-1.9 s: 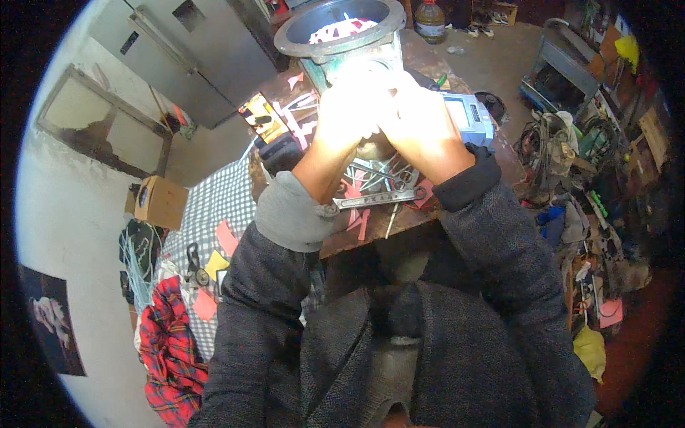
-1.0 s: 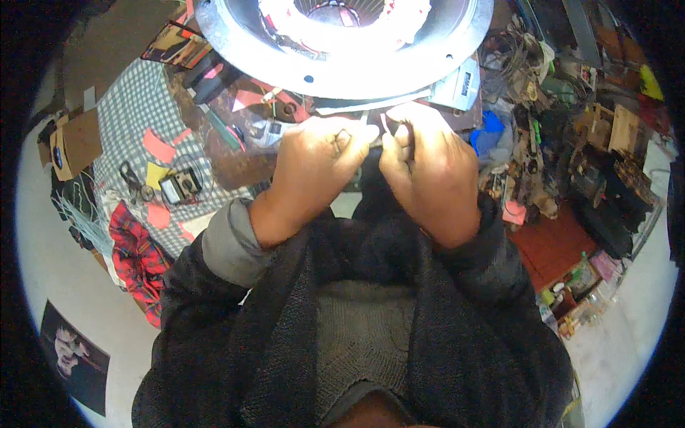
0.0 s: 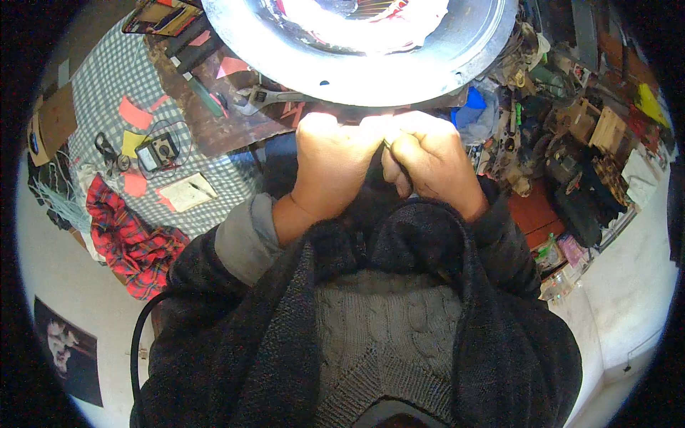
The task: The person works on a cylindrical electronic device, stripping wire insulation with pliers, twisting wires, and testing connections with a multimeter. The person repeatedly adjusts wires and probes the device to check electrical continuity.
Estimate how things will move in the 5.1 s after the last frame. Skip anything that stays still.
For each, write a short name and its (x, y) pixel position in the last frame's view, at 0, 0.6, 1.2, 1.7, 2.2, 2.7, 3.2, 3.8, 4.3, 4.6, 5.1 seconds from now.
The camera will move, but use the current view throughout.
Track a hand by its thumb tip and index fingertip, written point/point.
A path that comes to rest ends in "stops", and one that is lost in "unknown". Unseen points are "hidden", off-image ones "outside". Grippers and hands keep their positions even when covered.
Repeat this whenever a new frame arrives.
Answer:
motor lead wires: hidden hidden hidden hidden hidden hidden hidden hidden (380, 113) (372, 98) (381, 95)
left hand: (382, 129)/(370, 130) (375, 122)/(369, 132) (368, 130)/(376, 118) (370, 129)/(379, 114) (367, 121)/(370, 104) (374, 113)/(368, 89) (369, 113)/(367, 99) (370, 136)/(374, 123) (374, 130)/(385, 120) (376, 120)/(391, 120) (376, 119)/(386, 122)
right hand: (390, 145)/(390, 156) (383, 135)/(379, 147) (386, 145)/(380, 148) (385, 147)/(375, 144) (374, 136)/(372, 140) (378, 144)/(378, 155) (374, 161)/(369, 136) (384, 146)/(376, 154) (406, 157)/(394, 162) (405, 170)/(402, 173) (395, 170)/(399, 164)

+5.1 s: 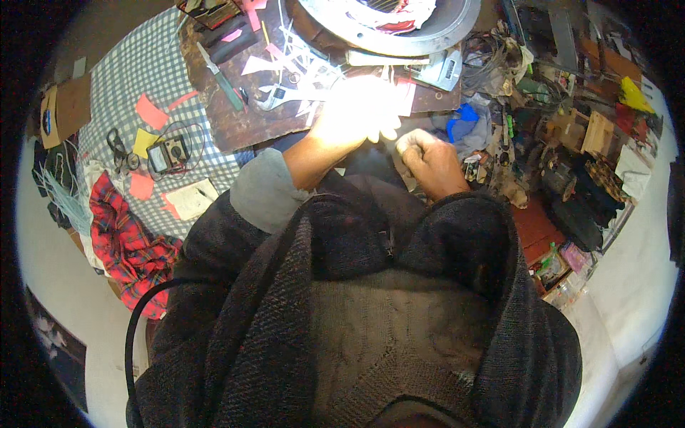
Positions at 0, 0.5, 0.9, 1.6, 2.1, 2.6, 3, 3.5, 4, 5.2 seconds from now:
motor lead wires: (390, 77) hidden hidden hidden hidden hidden (386, 87) (356, 76) hidden hidden
small piece of wire insulation: hidden hidden hidden hidden hidden hidden hidden (378, 101) (356, 167) hidden
left hand: (386, 96)/(395, 100) (385, 97)/(391, 106) (377, 101)/(386, 116) (372, 113)/(381, 109) (374, 117)/(377, 126) (370, 131)/(370, 125) (367, 123)/(373, 116) (374, 82)/(380, 83) (377, 81)/(394, 68) (365, 91)/(368, 77)
right hand: (403, 146)/(406, 145) (406, 85)/(408, 81) (383, 93)/(385, 91) (377, 92)/(384, 104) (378, 102)/(381, 98) (375, 103)/(371, 90) (403, 112)/(399, 104) (378, 122)/(376, 108) (360, 165)/(365, 165) (361, 143)/(365, 135)

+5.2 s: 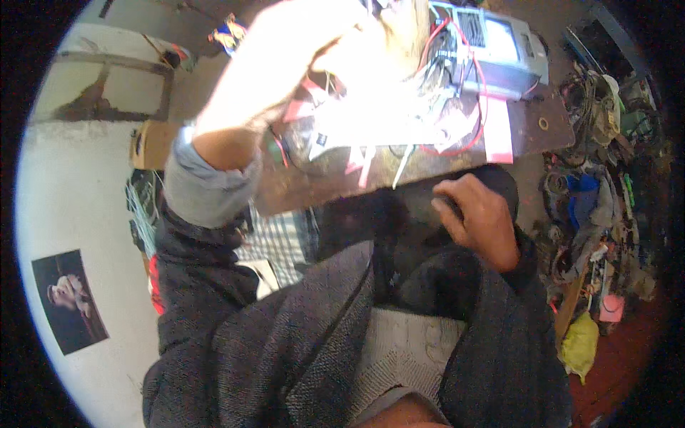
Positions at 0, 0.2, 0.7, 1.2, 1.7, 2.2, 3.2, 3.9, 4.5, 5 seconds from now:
green-handled pliers: outside outside outside outside outside outside (534, 88) (431, 113) (413, 110) (405, 112)
motor lead wires: hidden (313, 52) (347, 37) (384, 25) hidden hidden hidden (387, 14) (374, 28) (369, 27)
left hand: (349, 26)/(363, 24) (278, 46)/(302, 54) (244, 152)/(251, 153) (258, 138)/(257, 124) (252, 154)/(243, 135) (252, 147)/(246, 125) (371, 14)/outside (372, 21)/outside (364, 3)/outside outside
right hand: (437, 208)/(442, 193) (435, 211)/(439, 196) (404, 201)/(406, 185) (550, 25)/(551, 19) (486, 17)/(475, 6) outside (536, 168)/(506, 127) (435, 172)/(421, 135) (415, 155)/(410, 168) (407, 172)/(403, 177)

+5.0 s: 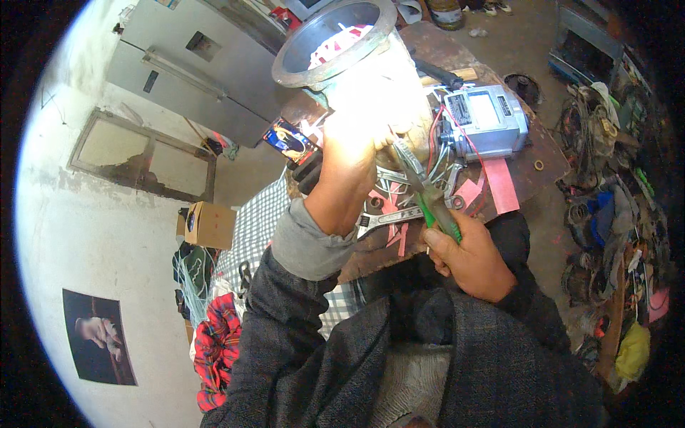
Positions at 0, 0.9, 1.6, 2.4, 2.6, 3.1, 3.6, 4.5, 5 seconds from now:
green-handled pliers: (424, 189) (457, 206) (476, 257) (480, 282) (474, 256) (454, 176) (457, 197) (462, 162) (439, 188)
motor lead wires: (387, 124) (442, 165) (453, 213) (460, 261) (450, 238) (435, 208) (438, 223) (430, 206) (427, 205)
left hand: (378, 108)/(385, 98) (397, 132)/(411, 139) (290, 68)/(296, 60) (349, 69)/(353, 66) (351, 72)/(348, 77) (350, 77)/(346, 81) (346, 66)/(344, 72) (356, 62)/(353, 73) (353, 79)/(350, 76)
right hand: (426, 232)/(426, 238) (460, 254)/(469, 226) (479, 314)/(486, 290) (498, 330)/(495, 312) (489, 304)/(488, 280) (465, 233)/(482, 201) (461, 259)/(480, 233) (486, 225)/(483, 181) (432, 225)/(449, 200)

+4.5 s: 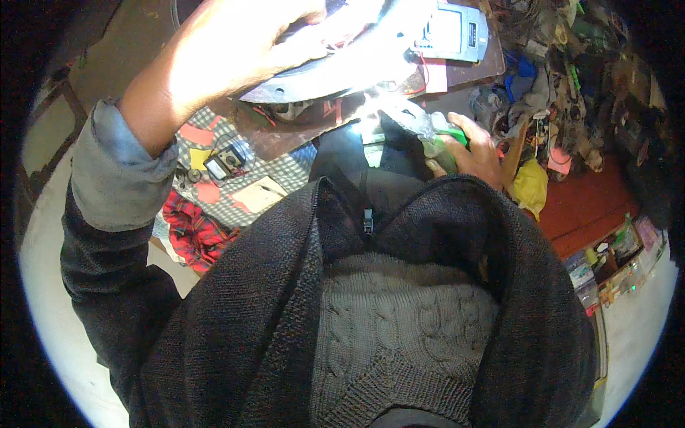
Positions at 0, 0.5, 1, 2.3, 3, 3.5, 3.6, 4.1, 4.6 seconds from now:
green-handled pliers: (428, 134) (402, 141) (397, 137) (417, 141) (407, 137) (396, 130) (391, 127) (393, 133) (389, 115)
left hand: (340, 39)/(317, 26) (323, 45)/(306, 20) (312, 42)/(307, 23) (292, 63)/(301, 45) (334, 37)/(368, 0) (305, 41)/(325, 8) (300, 40)/(316, 9) (301, 33)/(319, 3) (275, 10)/outside
right hand: (432, 163)/(438, 136) (395, 165)/(406, 139) (395, 168)/(409, 144) (422, 164)/(423, 141) (410, 163)/(421, 143) (396, 156)/(399, 136) (389, 153)/(392, 131) (391, 159)/(401, 147) (389, 144)/(393, 125)

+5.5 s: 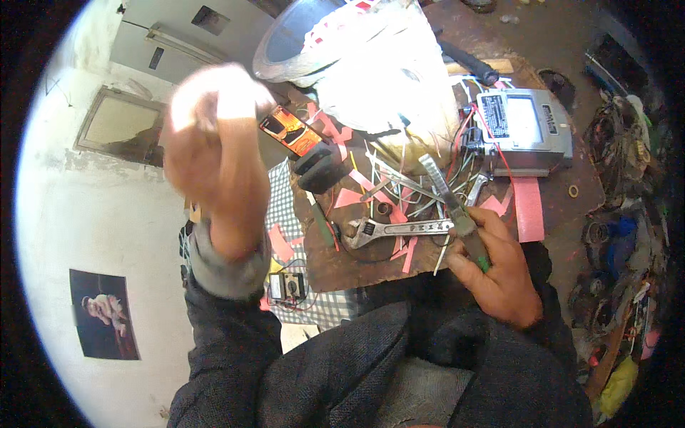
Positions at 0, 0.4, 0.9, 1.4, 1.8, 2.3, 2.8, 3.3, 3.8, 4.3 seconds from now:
green-handled pliers: (456, 212) (449, 243) (442, 244) (444, 260) (448, 256) (427, 243) (481, 242) (435, 229) (433, 219) (428, 210)
motor lead wires: (411, 134) (425, 145) (428, 162) (404, 126) (394, 128) (385, 146) (396, 138) (395, 138) (399, 153) (402, 145)
left hand: (255, 76)/(241, 54) (404, 127)/(427, 132) (424, 157)/(427, 151) (419, 154)/(429, 130) (413, 169)/(424, 137) (400, 144)/(420, 139) (386, 167)/(402, 146) (394, 193)/(408, 193) (384, 166)/(399, 193) (396, 168)/(402, 196)
right hand: (452, 261)/(457, 246) (450, 292)/(453, 278) (435, 298)/(441, 282) (430, 291)/(428, 276) (433, 277)/(429, 275) (412, 282)/(432, 266) (458, 286)/(468, 269) (421, 261)/(431, 245) (427, 255)/(433, 236) (424, 252)/(427, 240)

